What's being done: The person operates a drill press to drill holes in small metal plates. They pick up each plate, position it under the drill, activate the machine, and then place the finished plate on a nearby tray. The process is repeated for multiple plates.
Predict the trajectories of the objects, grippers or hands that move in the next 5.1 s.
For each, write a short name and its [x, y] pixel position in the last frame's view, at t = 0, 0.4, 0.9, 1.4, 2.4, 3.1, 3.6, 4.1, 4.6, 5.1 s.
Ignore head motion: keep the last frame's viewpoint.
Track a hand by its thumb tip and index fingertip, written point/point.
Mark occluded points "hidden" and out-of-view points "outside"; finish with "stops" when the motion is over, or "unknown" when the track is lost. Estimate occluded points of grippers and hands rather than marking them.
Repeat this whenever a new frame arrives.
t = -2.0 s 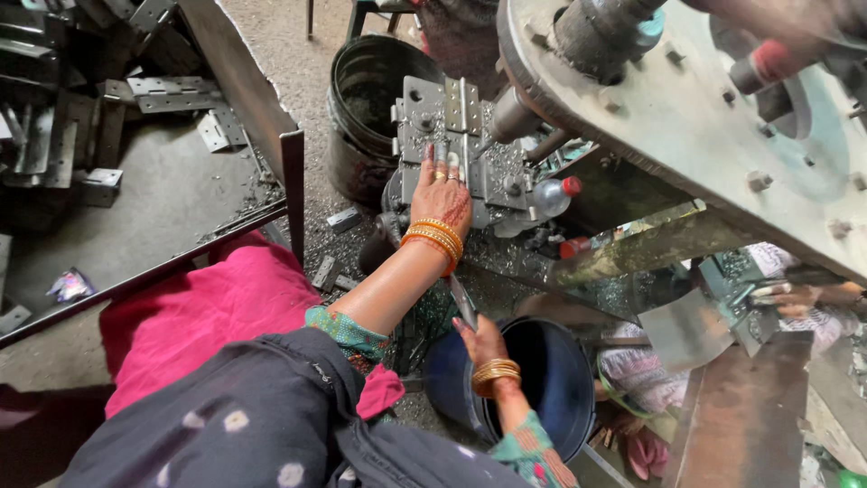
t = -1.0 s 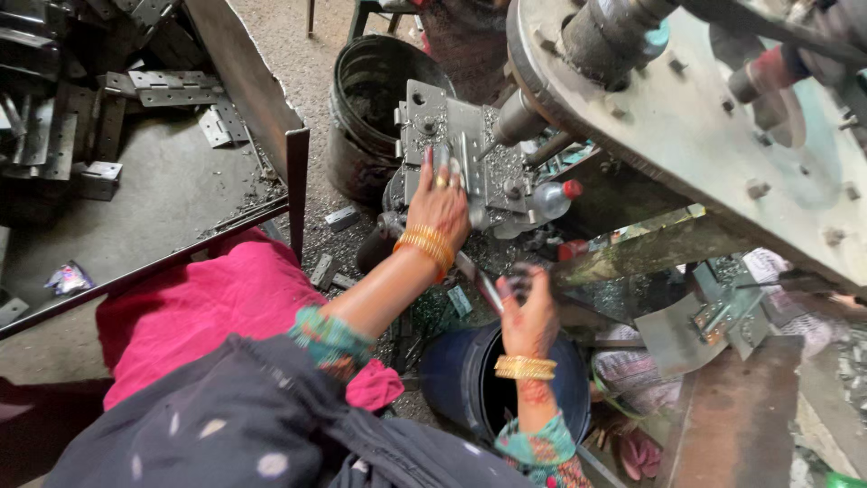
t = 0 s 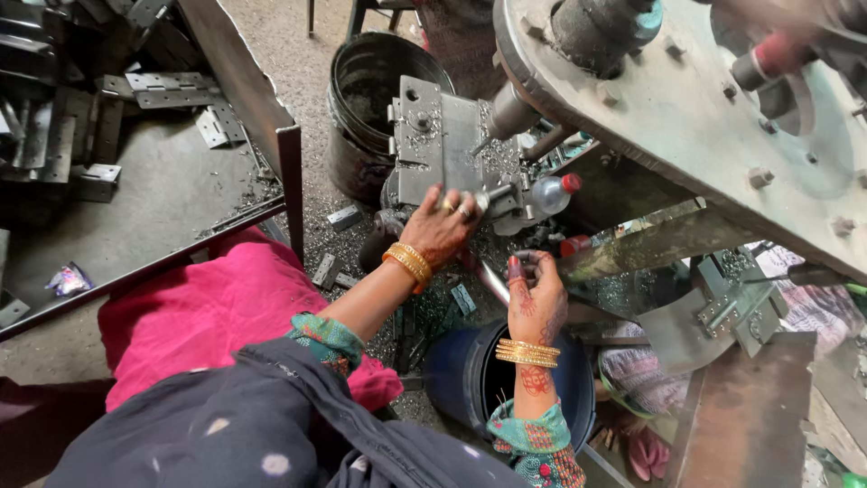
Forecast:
steel drill press lever: [490, 279] [490, 279] [478, 280] [468, 284] [457, 287] [468, 257] [468, 257] [479, 268] [468, 296] [464, 281]
steel hinge plate: [490, 198] [470, 196] [463, 170] [469, 156] [469, 125] [460, 131] [460, 131] [460, 131] [463, 129] [463, 97]
steel hinge plate: hidden hidden hidden hidden hidden outside [419, 182] [452, 182] [462, 181] [461, 146]
left hand: [462, 237]/[478, 213] [475, 234]/[467, 228] [469, 201]/[448, 189] [468, 190]/[451, 174] [468, 165]/[462, 154] [2, 284]/outside [406, 194]/[401, 187] [465, 217]/[451, 204] [467, 204]/[456, 207] [463, 178]/[449, 168]
right hand: [512, 264]/[520, 263] [505, 261]/[517, 261] [490, 305]/[497, 289] [469, 319]/[477, 321] [451, 322]/[463, 331] [512, 259]/[521, 261] [498, 256]/[509, 256] [493, 278]/[506, 264] [468, 318]/[479, 322] [463, 316]/[476, 326]

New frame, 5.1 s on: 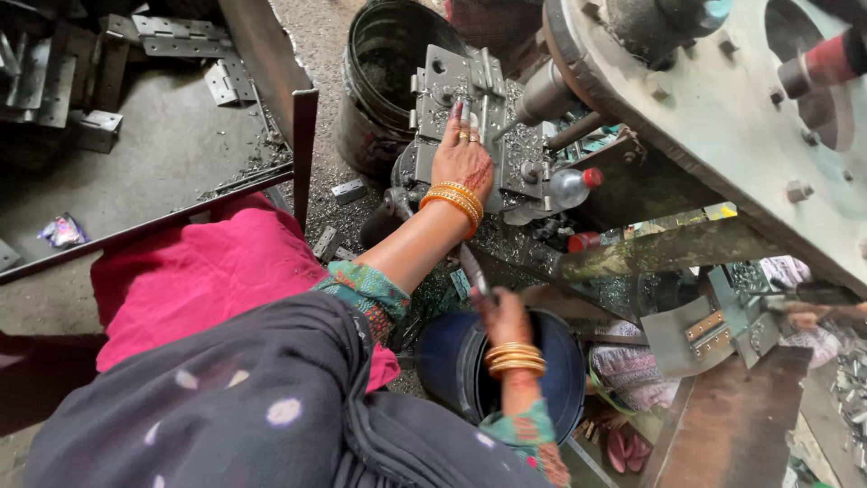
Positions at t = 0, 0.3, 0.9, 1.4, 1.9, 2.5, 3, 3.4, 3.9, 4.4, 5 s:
steel drill press lever: [470, 267] [468, 273] [488, 269] [488, 269] [488, 269] [491, 267] [459, 289] [456, 283] [463, 274] [469, 265] [474, 253]
steel hinge plate: [481, 126] [481, 124] [464, 169] [478, 178] [493, 181] [480, 163] [481, 155] [480, 140] [477, 126] [481, 109] [472, 115]
left hand: [480, 161]/[466, 148] [479, 154]/[470, 136] [464, 202]/[464, 178] [522, 190]/[514, 180] [479, 203]/[496, 192] [480, 211]/[463, 215] [477, 206]/[461, 205] [479, 165]/[454, 157] [477, 167]/[464, 151] [481, 157]/[467, 141] [184, 210]/[174, 212]
right hand: [465, 302]/[476, 313] [464, 306]/[475, 315] [521, 264]/[532, 256] [519, 262]/[531, 251] [517, 256]/[526, 256] [500, 262]/[512, 256] [455, 298]/[469, 310] [459, 298]/[470, 305] [460, 300]/[473, 316] [467, 304]/[479, 303] [533, 269]/[538, 269]

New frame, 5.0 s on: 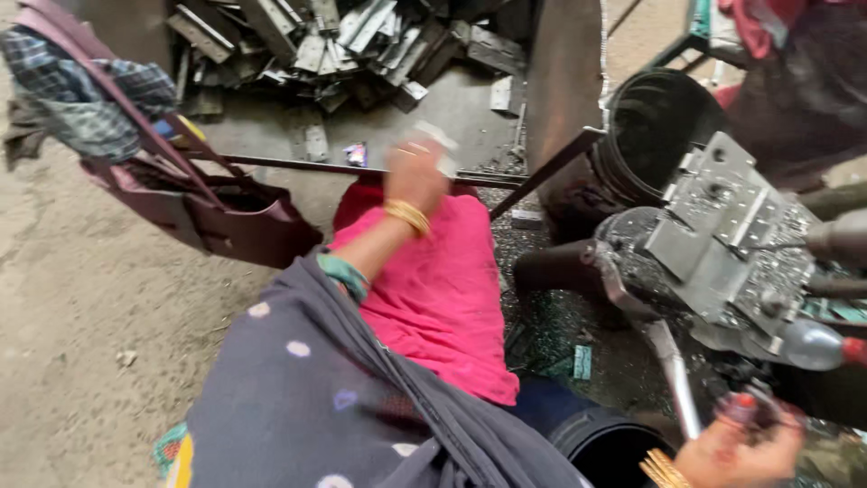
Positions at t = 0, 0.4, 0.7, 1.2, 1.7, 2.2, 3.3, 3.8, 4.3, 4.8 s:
steel drill press lever: [665, 348] [665, 348] [665, 348] [665, 348] [665, 348] [665, 348] [609, 363] [608, 365] [628, 356] [608, 359]
steel hinge plate: [749, 217] [749, 217] [749, 217] [749, 217] [749, 217] [749, 217] [774, 202] [767, 198] hidden hidden
steel hinge plate: [312, 137] [299, 115] [315, 113] [391, 119] [741, 264] [720, 273] [734, 257] [732, 251] [739, 233] [762, 219]
left hand: [440, 168]/[431, 165] [304, 126]/[299, 124] [309, 124]/[302, 121] [381, 125]/[380, 127] [711, 256]/[726, 232] [692, 301]/[668, 285] [707, 293]/[691, 271] [705, 279]/[707, 252] [702, 268]/[690, 252] [734, 252]/[733, 229]
right hand: [736, 404]/[737, 407] [732, 387]/[740, 388] [721, 373]/[734, 381] [707, 368]/[718, 378] [718, 370]/[735, 380] [710, 369]/[723, 374] [612, 376]/[618, 387] [594, 381]/[594, 392] [598, 380]/[603, 395] [597, 380]/[600, 405]

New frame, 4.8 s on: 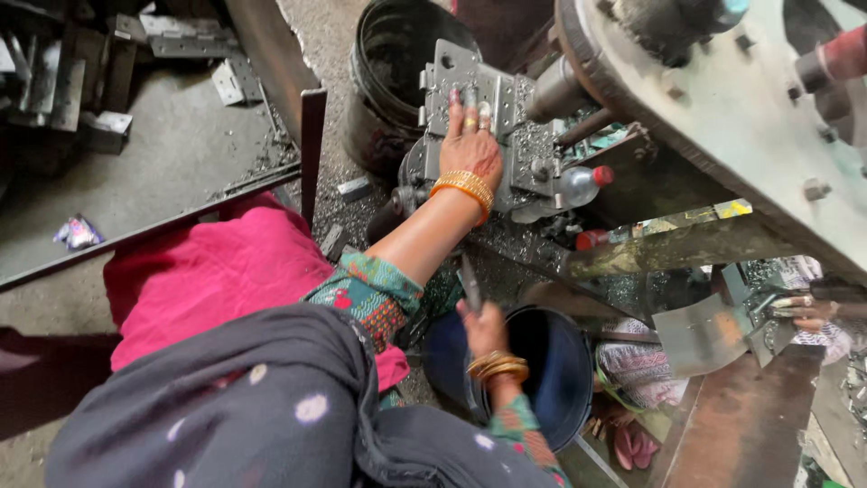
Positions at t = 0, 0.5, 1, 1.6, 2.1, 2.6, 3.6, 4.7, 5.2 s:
steel drill press lever: [467, 278] [497, 264] [497, 264] [497, 264] [497, 264] [480, 280] [470, 277] [473, 248] [473, 248]
steel hinge plate: [494, 104] [486, 182] [472, 148] [479, 128] [485, 155] [488, 147] [487, 118] [474, 113] [474, 113]
steel hinge plate: hidden hidden hidden hidden hidden hidden hidden [104, 91] [91, 121]
steel hinge plate: hidden hidden hidden hidden hidden hidden hidden [101, 147] [143, 154]
left hand: [493, 141]/[486, 121] [480, 215]/[487, 192] [478, 187]/[472, 183] [517, 184]/[485, 136] [491, 195]/[473, 179] [486, 190]/[472, 175] [487, 158]/[474, 138] [51, 139]/outside [123, 162]/[117, 152]
right hand: [469, 300]/[484, 317] [548, 254]/[560, 246] [534, 248]/[546, 243] [530, 251]/[539, 249] [518, 259]/[532, 253] [487, 289]/[495, 291] [478, 301]/[485, 304] [546, 242]/[560, 239] unknown

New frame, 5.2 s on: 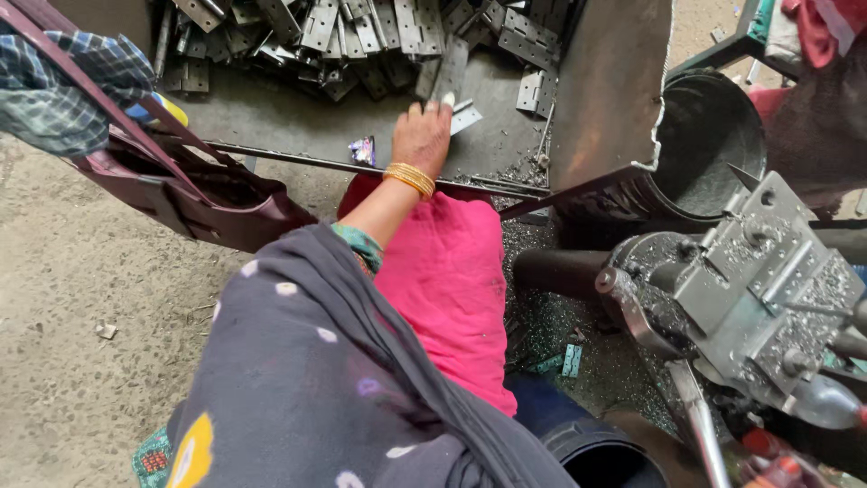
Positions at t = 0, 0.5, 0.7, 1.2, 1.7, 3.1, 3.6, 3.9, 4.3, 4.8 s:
steel drill press lever: [687, 388] [687, 388] [687, 388] [706, 419] [631, 392] [645, 376] [603, 389] [647, 396] [686, 445] [686, 445]
steel hinge plate: [786, 275] [786, 275] [786, 275] [786, 275] [839, 259] [838, 234] hidden hidden hidden hidden
steel hinge plate: [448, 75] [523, 189] [706, 311] [750, 315] [766, 301] [773, 274] [777, 257] [764, 276] [844, 352] [744, 319]
left hand: [442, 115]/[443, 105] [519, 185]/[520, 171] [685, 306]/[699, 292] [739, 351]/[728, 328] [747, 345]/[729, 322] [751, 320]/[735, 296] [761, 308]/[757, 281] [745, 319]/[750, 290] [807, 385]/[802, 375] [725, 380]/[726, 348]

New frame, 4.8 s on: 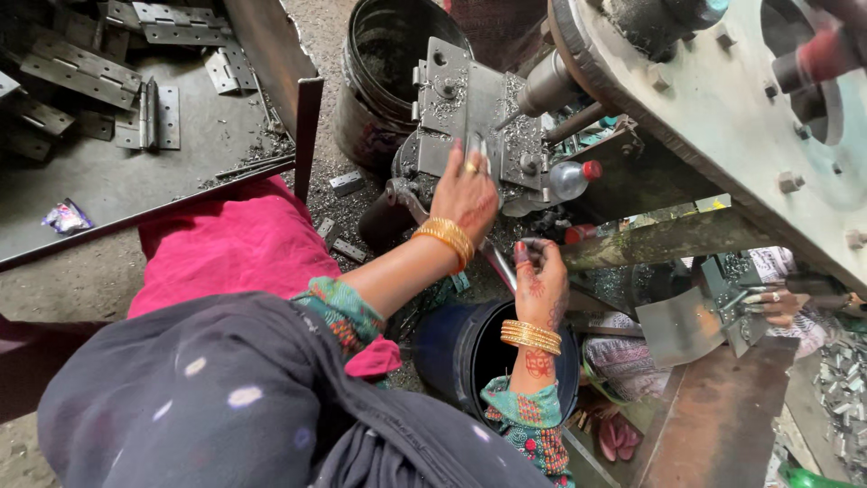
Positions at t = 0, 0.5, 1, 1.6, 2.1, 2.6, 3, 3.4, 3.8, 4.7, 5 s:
steel drill press lever: [499, 262] [491, 253] [459, 277] [469, 255] [458, 278] [494, 240] [494, 240] [494, 240] [494, 240] [481, 259] [465, 268]
steel hinge plate: [475, 155] [476, 142] [479, 140] [478, 119] [483, 106] [482, 108] [482, 108] [482, 108] [482, 108] [486, 81] [483, 79]
steel hinge plate: [149, 115] [149, 115] [149, 115] [149, 115] [149, 115] [149, 115] [167, 125] [274, 142] [491, 182] [483, 138] [478, 133]
steel hinge plate: hidden hidden hidden hidden hidden hidden [192, 135] [294, 152] [199, 165] stops
left hand: [484, 203]/[474, 181] [486, 186]/[472, 173] [483, 174]/[468, 166] [482, 158]/[468, 146] [485, 142]/[472, 120] [230, 168]/[206, 146] [171, 148]/[168, 145] [257, 142]/[262, 125] [502, 218]/[489, 212] [479, 152]/[460, 148] [485, 162]/[463, 150]
right hand: [520, 246]/[525, 245] [500, 258]/[511, 245] [459, 291]/[466, 298] [470, 287]/[482, 297] [463, 291]/[477, 299] [524, 249]/[534, 251] [512, 239]/[524, 248] [508, 224]/[523, 226] [513, 242]/[525, 235] [480, 289]/[490, 300] [469, 291]/[476, 301]

